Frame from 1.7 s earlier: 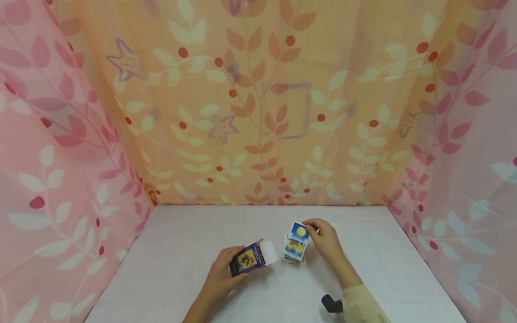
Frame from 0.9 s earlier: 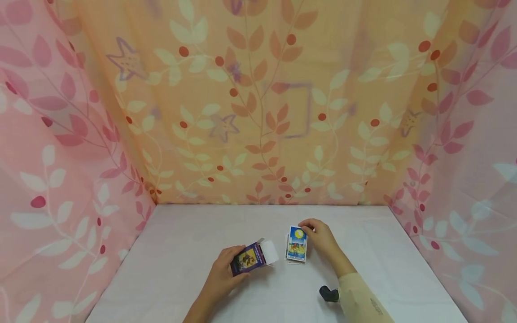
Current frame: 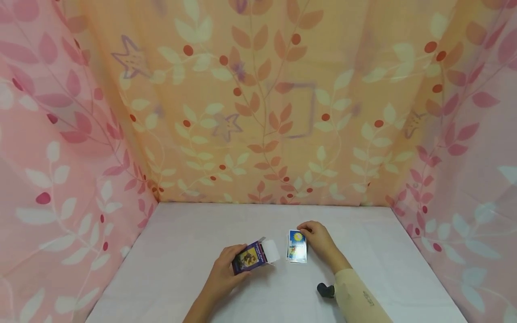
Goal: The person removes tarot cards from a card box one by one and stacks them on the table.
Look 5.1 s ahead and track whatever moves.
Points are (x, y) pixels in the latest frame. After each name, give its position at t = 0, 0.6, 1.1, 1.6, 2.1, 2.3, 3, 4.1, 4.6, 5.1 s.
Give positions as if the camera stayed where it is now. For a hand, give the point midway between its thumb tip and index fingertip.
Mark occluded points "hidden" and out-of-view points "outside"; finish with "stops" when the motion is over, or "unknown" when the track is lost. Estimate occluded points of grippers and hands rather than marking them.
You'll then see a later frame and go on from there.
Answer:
right hand: (298, 231) (297, 235) (296, 236) (297, 236) (298, 232) (297, 231) (289, 239) (277, 252) (274, 255) (270, 258)

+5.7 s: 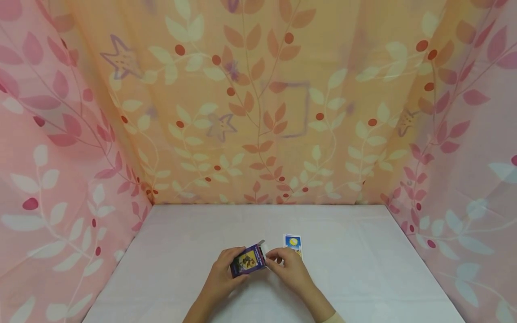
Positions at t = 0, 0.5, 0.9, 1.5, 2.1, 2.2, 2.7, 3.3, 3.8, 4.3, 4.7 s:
dark striped tarot card: hidden hidden (263, 255) (264, 254) (265, 252) (266, 251) (268, 250) (273, 248) (277, 246) (284, 244) (288, 242)
right hand: (264, 261) (265, 261) (267, 260) (270, 255) (273, 253) (274, 252) (280, 247) (287, 243) (292, 240) (298, 234) (299, 230)

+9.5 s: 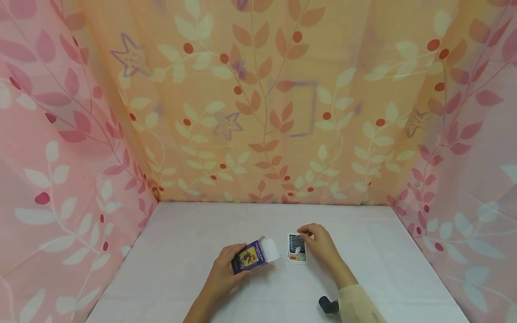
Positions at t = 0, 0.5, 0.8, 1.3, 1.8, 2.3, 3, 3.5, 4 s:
right hand: (299, 235) (295, 240) (292, 242) (286, 246) (280, 249) (275, 255) (268, 259) stops

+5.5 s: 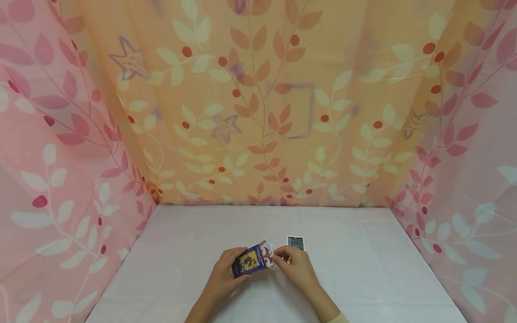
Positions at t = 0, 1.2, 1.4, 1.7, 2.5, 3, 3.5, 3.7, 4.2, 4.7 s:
white tarot card with colorful figures: (267, 255) (269, 253) (269, 252) (270, 251) (272, 249) (276, 248) (282, 245) (285, 244) (291, 242) (294, 237)
right hand: (271, 258) (276, 254) (277, 253) (278, 252) (285, 247) (291, 243) (298, 239) (300, 238) (304, 236) (307, 229)

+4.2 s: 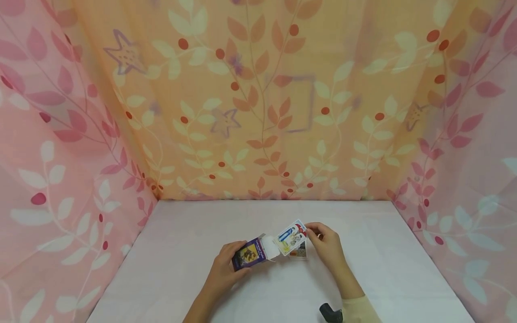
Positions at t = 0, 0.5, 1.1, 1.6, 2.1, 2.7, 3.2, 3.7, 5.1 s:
right hand: (304, 230) (308, 223) (304, 222) (300, 226) (299, 227) (298, 230) (298, 230) (297, 230) (295, 227)

